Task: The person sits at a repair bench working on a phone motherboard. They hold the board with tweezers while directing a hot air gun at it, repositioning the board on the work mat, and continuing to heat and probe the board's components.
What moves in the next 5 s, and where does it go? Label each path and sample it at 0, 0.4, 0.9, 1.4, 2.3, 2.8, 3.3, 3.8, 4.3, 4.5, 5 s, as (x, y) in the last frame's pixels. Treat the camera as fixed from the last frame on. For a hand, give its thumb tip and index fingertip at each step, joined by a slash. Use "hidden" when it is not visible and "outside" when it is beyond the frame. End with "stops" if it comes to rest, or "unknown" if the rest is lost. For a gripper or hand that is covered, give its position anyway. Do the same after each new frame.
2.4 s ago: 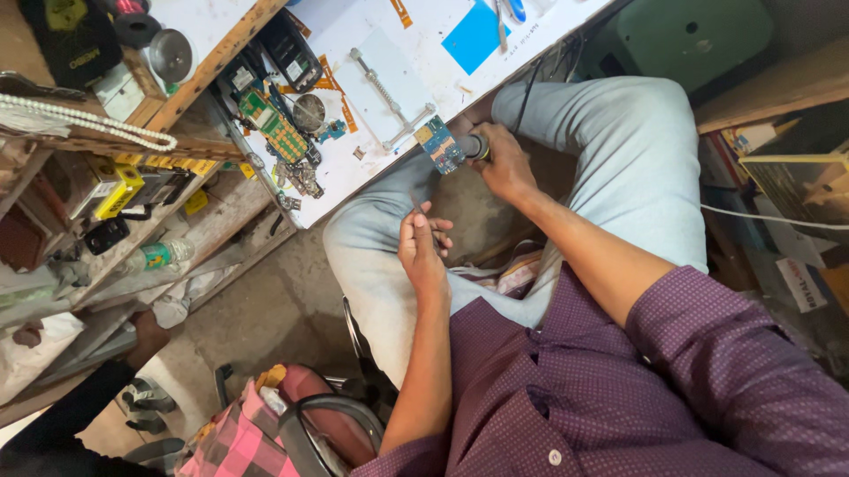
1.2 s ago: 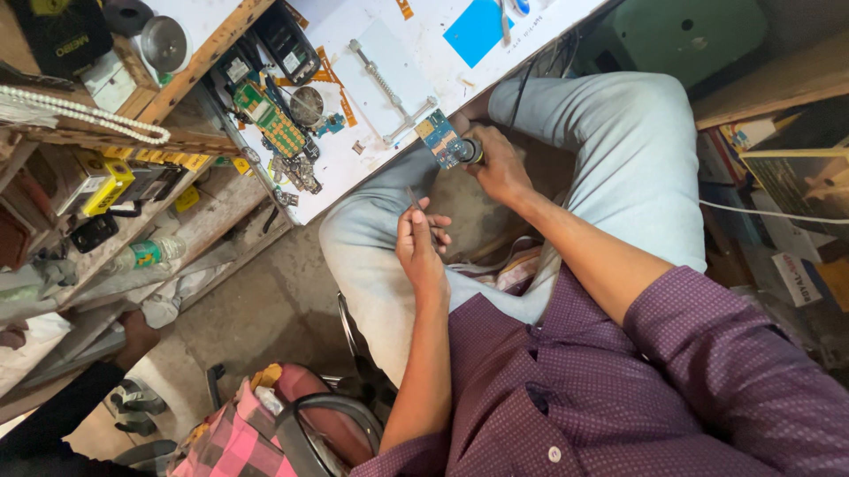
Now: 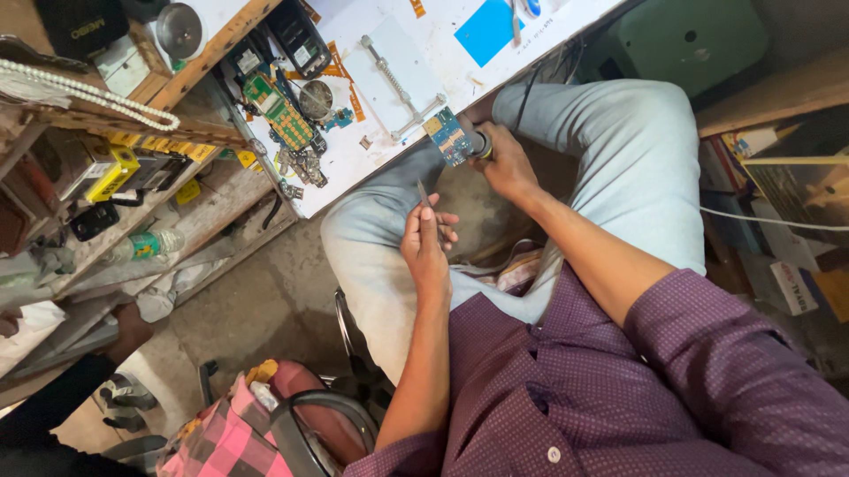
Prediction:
metal tweezers: (428, 209) (429, 209) (431, 207) (430, 207) (372, 166) (398, 210) (413, 259) (443, 242) (453, 230) stops
hot air gun: (479, 143) (476, 144) (478, 143) (476, 145) (493, 143) (527, 169) (540, 186) (543, 188) (534, 188) stops
left hand: (426, 210)/(435, 197) (427, 213)/(435, 196) (431, 219)/(436, 196) (428, 215)/(437, 197) (384, 173)/(380, 151) (402, 217)/(405, 193) (416, 267)/(409, 241) (447, 255)/(447, 230) (452, 247)/(450, 231) (449, 249)/(445, 232) (446, 249)/(442, 232)
right hand: (469, 162)/(475, 136) (469, 161)/(473, 139) (471, 162)/(474, 136) (466, 165)/(471, 141) (480, 158)/(486, 138) (513, 182)/(506, 153) (528, 195)/(520, 177) (525, 199)/(524, 184) (521, 198)/(518, 183) (518, 195)/(516, 181) (521, 195)/(512, 174)

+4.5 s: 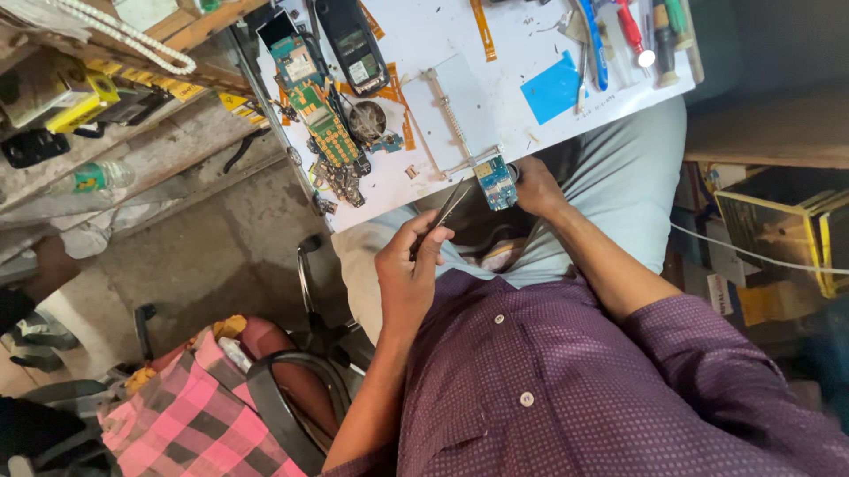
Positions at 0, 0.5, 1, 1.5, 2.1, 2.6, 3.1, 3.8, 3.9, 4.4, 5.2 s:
metal tweezers: (443, 215) (441, 212) (441, 213) (443, 216) (443, 223) (431, 214) (422, 211) (419, 208) (420, 212) (434, 219) (441, 213)
left hand: (442, 230)/(437, 212) (438, 229)/(433, 212) (440, 231)/(434, 214) (439, 232)/(434, 215) (444, 235)/(432, 221) (431, 227)/(421, 213) (416, 223)/(406, 214) (419, 211)/(411, 199) (422, 213)/(414, 203) (427, 226)/(415, 227) (436, 230)/(434, 212)

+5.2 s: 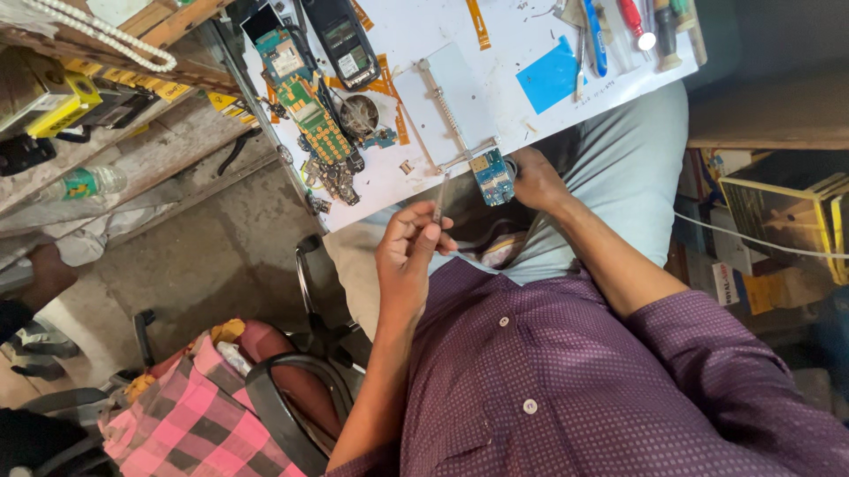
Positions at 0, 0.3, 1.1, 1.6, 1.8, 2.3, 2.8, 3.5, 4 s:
metal tweezers: (439, 209) (436, 206) (446, 219) (455, 224) (457, 226) (460, 227) (464, 235) (475, 243) (474, 241)
left hand: (434, 227)/(432, 208) (433, 224)/(434, 200) (443, 227)/(452, 213) (451, 233)/(456, 221) (453, 237)/(458, 225) (457, 238)/(463, 230) (462, 245)/(467, 241) (475, 251)/(479, 245) (474, 252)/(477, 240)

